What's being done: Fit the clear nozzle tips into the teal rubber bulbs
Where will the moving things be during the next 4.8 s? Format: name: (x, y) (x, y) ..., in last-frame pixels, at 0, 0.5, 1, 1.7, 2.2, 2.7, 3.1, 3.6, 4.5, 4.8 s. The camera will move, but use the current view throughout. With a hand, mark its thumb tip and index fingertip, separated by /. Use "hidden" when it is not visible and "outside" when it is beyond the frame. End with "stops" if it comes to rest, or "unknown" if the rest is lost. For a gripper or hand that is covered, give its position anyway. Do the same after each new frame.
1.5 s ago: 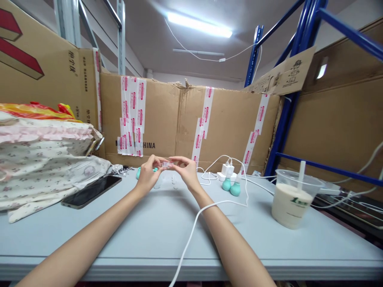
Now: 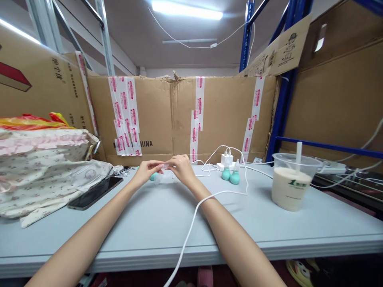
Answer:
clear plastic nozzle cap: (164, 167) (164, 168) (162, 170) (157, 161) (139, 153) (144, 155) (147, 161) (159, 165) (162, 161) (162, 162)
small whitish nozzle tip: hidden hidden hidden hidden hidden hidden (173, 167) (167, 165) (167, 159) (167, 161)
left hand: (164, 166)/(165, 164) (165, 166)/(165, 166) (164, 169)/(164, 168) (155, 159)/(157, 159) (136, 152)/(138, 152) (142, 153)/(144, 153) (150, 154)/(152, 161) (163, 168)/(164, 165) (165, 163)/(166, 160) (166, 165)/(167, 164)
right hand: (164, 167)/(163, 164) (165, 167)/(163, 166) (164, 169)/(162, 168) (168, 164)/(168, 161) (185, 178)/(188, 176) (193, 179)/(194, 175) (173, 168)/(175, 167) (165, 165)/(167, 165) (167, 158)/(168, 159) (166, 162)/(168, 163)

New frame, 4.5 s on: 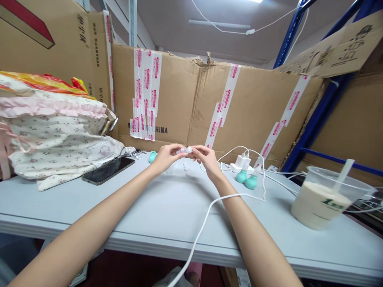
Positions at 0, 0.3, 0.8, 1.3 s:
clear plastic nozzle cap: (184, 151) (184, 152) (187, 160) (189, 162)
small whitish nozzle tip: (190, 150) (190, 152) (192, 160) (192, 162)
left hand: (188, 154)/(187, 151) (188, 156)/(188, 155) (192, 164)/(191, 166) (192, 165)/(193, 164)
right hand: (192, 149)/(190, 150) (190, 153)/(190, 154) (191, 162)/(196, 164) (191, 162)/(193, 164)

